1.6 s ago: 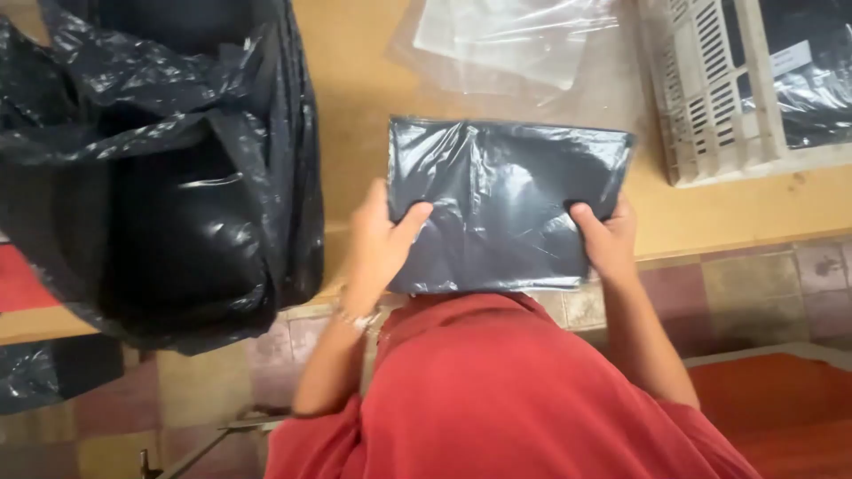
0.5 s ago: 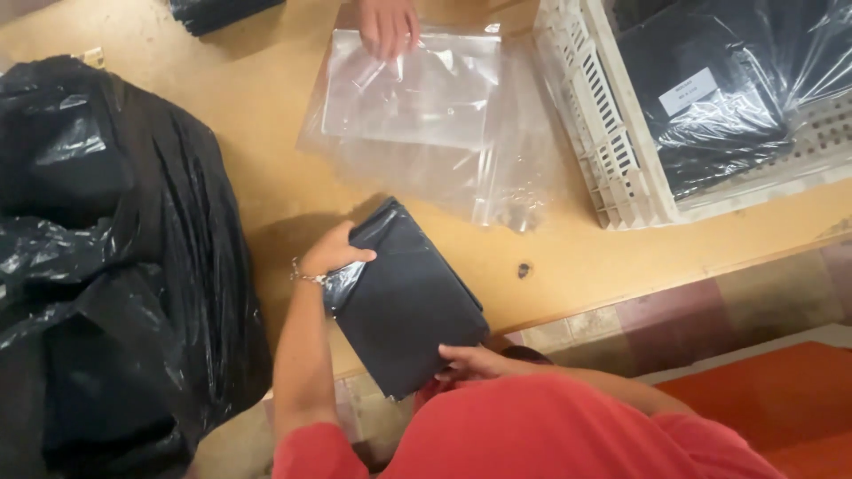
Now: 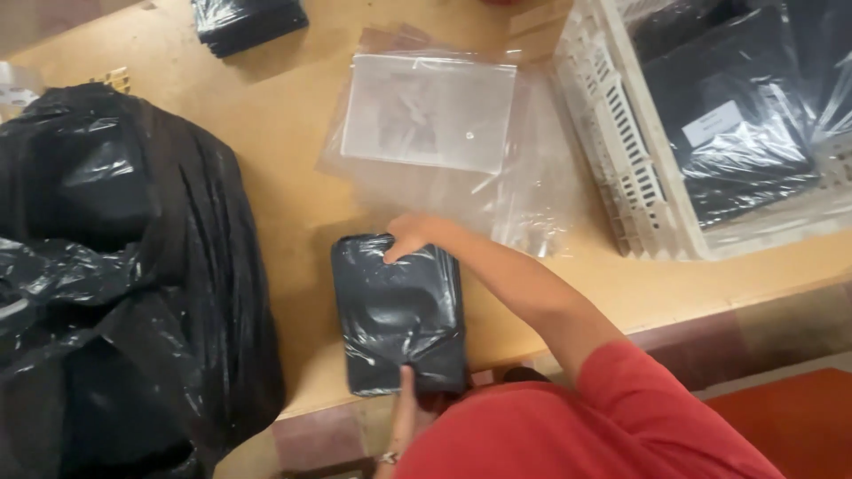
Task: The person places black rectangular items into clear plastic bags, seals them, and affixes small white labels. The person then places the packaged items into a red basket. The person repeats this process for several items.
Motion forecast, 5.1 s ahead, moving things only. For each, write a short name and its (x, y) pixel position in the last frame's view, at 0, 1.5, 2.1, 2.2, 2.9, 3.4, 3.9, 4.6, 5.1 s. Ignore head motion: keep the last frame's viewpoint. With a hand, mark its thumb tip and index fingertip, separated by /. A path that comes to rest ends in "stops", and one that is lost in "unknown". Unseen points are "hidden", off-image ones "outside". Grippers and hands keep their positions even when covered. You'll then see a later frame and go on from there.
clear plastic bag: (429, 126) (429, 126) (438, 118) (440, 119) (437, 135) (399, 162) (389, 216) (392, 287) (390, 277)
left hand: (404, 365)/(435, 358) (458, 84)/(455, 86) (469, 111)/(465, 112) (469, 112)/(467, 111) (456, 91)/(440, 92) (278, 168)/(284, 170) (233, 232)/(212, 216) (342, 359)/(312, 350) (396, 359)/(381, 361)
right hand: (386, 262)/(406, 252) (444, 158)/(446, 148) (472, 125)/(491, 109) (467, 117)/(479, 114) (454, 168)/(463, 133) (462, 122)/(486, 47) (532, 196)/(544, 212) (418, 357)/(422, 354) (407, 371)/(429, 355)

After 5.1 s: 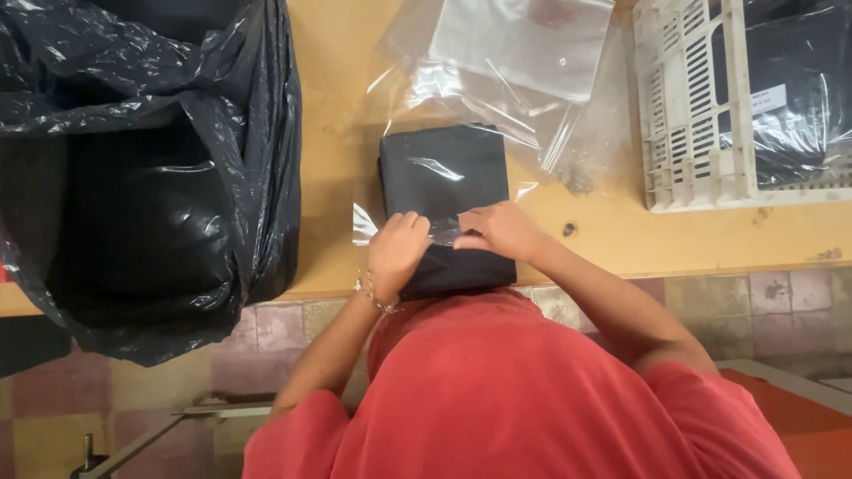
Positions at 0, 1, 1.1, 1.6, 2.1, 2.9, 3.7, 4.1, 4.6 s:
clear plastic bag: (442, 160) (449, 124) (449, 121) (451, 126) (440, 85) (438, 108) (433, 95) (439, 147) (432, 196)
left hand: (429, 242)/(418, 238) (382, 194)/(382, 200) (371, 196)/(371, 204) (377, 159)/(361, 163) (374, 134)/(369, 140) (381, 148)/(384, 161) (381, 148)/(364, 166) (369, 190)/(366, 201) (384, 279)/(379, 285)
right hand: (452, 246)/(475, 235) (508, 170)/(519, 181) (527, 161)/(535, 168) (537, 108)/(566, 120) (506, 117)/(503, 120) (489, 145)/(480, 156) (497, 140)/(509, 155) (502, 163)/(502, 151) (512, 253)/(508, 241)

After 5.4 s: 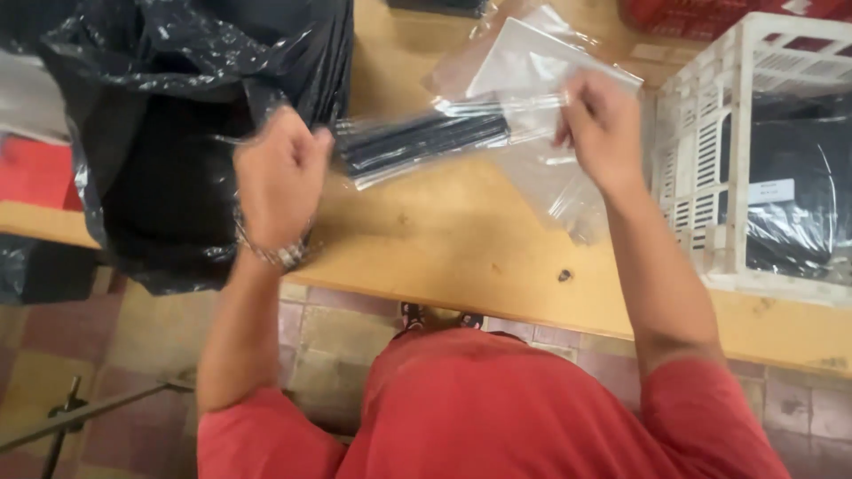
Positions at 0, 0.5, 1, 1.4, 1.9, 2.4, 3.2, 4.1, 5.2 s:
stack of folded black bags: (419, 141) (425, 194) (423, 189) (426, 191) (445, 174) stops
clear plastic bag: (433, 138) (433, 206) (426, 206) (431, 207) (451, 191) stops
left hand: (323, 132)/(296, 160) (421, 314)/(413, 315) (309, 307)/(289, 311) (329, 292)/(314, 291) (414, 274)/(402, 278) (453, 280)/(437, 288) outside outside outside
right hand: (571, 106)/(562, 118) (548, 228)/(547, 230) (485, 227)/(502, 229) (534, 273)/(536, 268) (699, 296)/(754, 313) (625, 291)/(661, 278) (288, 228)/(287, 219) (149, 165)/(149, 136) (151, 144)/(165, 132)

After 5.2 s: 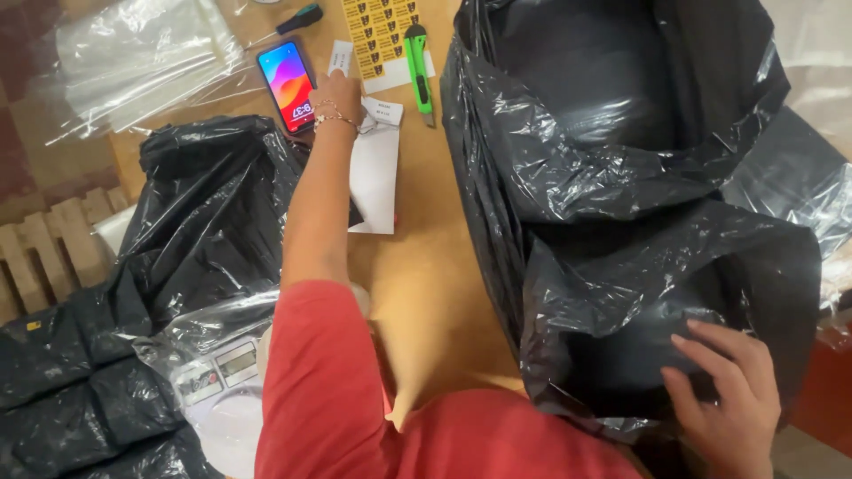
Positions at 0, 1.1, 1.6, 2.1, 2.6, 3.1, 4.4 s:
small white label: (362, 120) (370, 117) (363, 77) (353, 16) outside outside outside
small white label: (383, 112) (383, 112) (383, 112) (383, 112) outside outside outside
left hand: (354, 102)/(356, 90) (353, 102)/(358, 92) (369, 38)/(361, 24) (365, 88)/(366, 80) outside outside outside
right hand: (667, 361)/(677, 341) (452, 232)/(459, 216) (386, 127)/(392, 108) (387, 132)/(398, 117) outside outside outside

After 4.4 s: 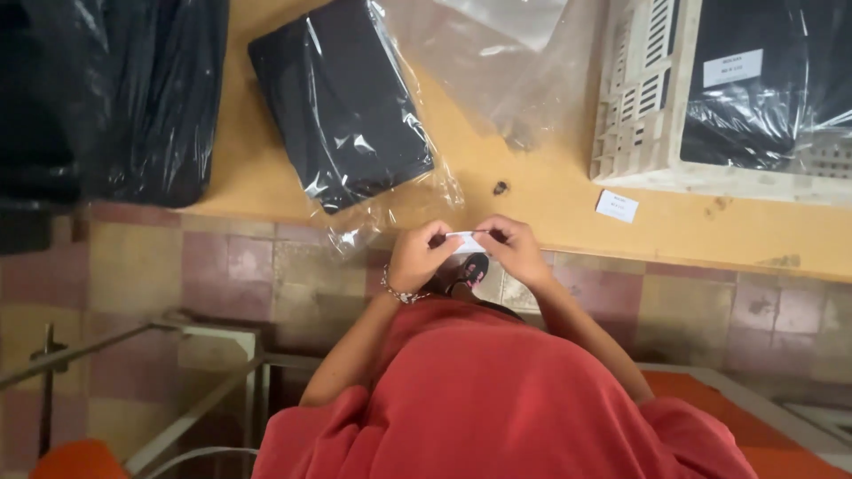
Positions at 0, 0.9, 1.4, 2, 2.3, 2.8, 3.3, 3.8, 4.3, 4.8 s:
stack of folded black bags: (342, 104) (331, 110) (320, 109) (326, 106) (325, 94) outside outside outside outside outside
clear plastic bag: (354, 125) (347, 128) (332, 129) (331, 133) (327, 113) outside outside outside outside outside
small white label: (465, 241) (362, 214) (288, 49) (292, 38) (296, 17) hidden hidden hidden hidden outside
left hand: (461, 240)/(451, 240) (352, 239)/(349, 235) (351, 262)/(336, 263) (312, 151)/(311, 175) (284, 121)/(286, 119) outside outside outside outside outside
right hand: (474, 235)/(472, 232) (377, 222)/(387, 235) (378, 197)/(373, 165) (356, 108)/(393, 142) (380, 95)/(384, 114) outside outside outside outside outside

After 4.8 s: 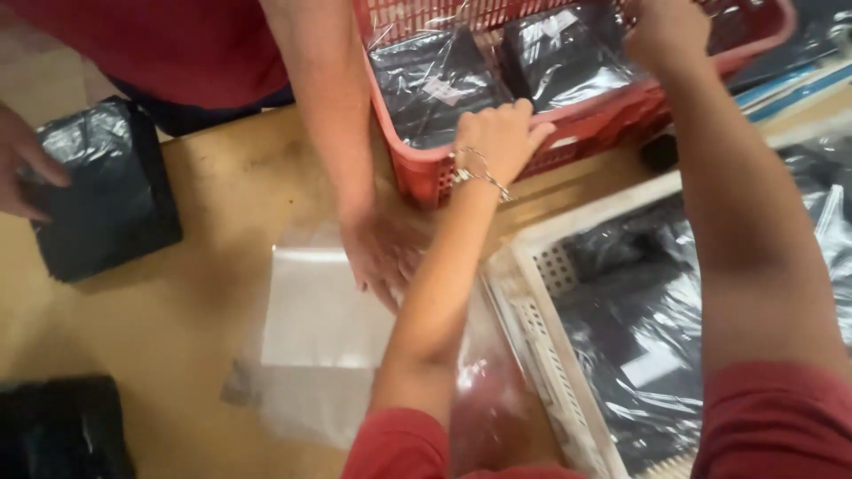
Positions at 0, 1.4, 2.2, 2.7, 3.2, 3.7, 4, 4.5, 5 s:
left hand: (554, 124)/(518, 124) outside outside outside outside outside outside outside outside
right hand: (644, 40)/(624, 24) outside outside outside outside outside outside outside outside

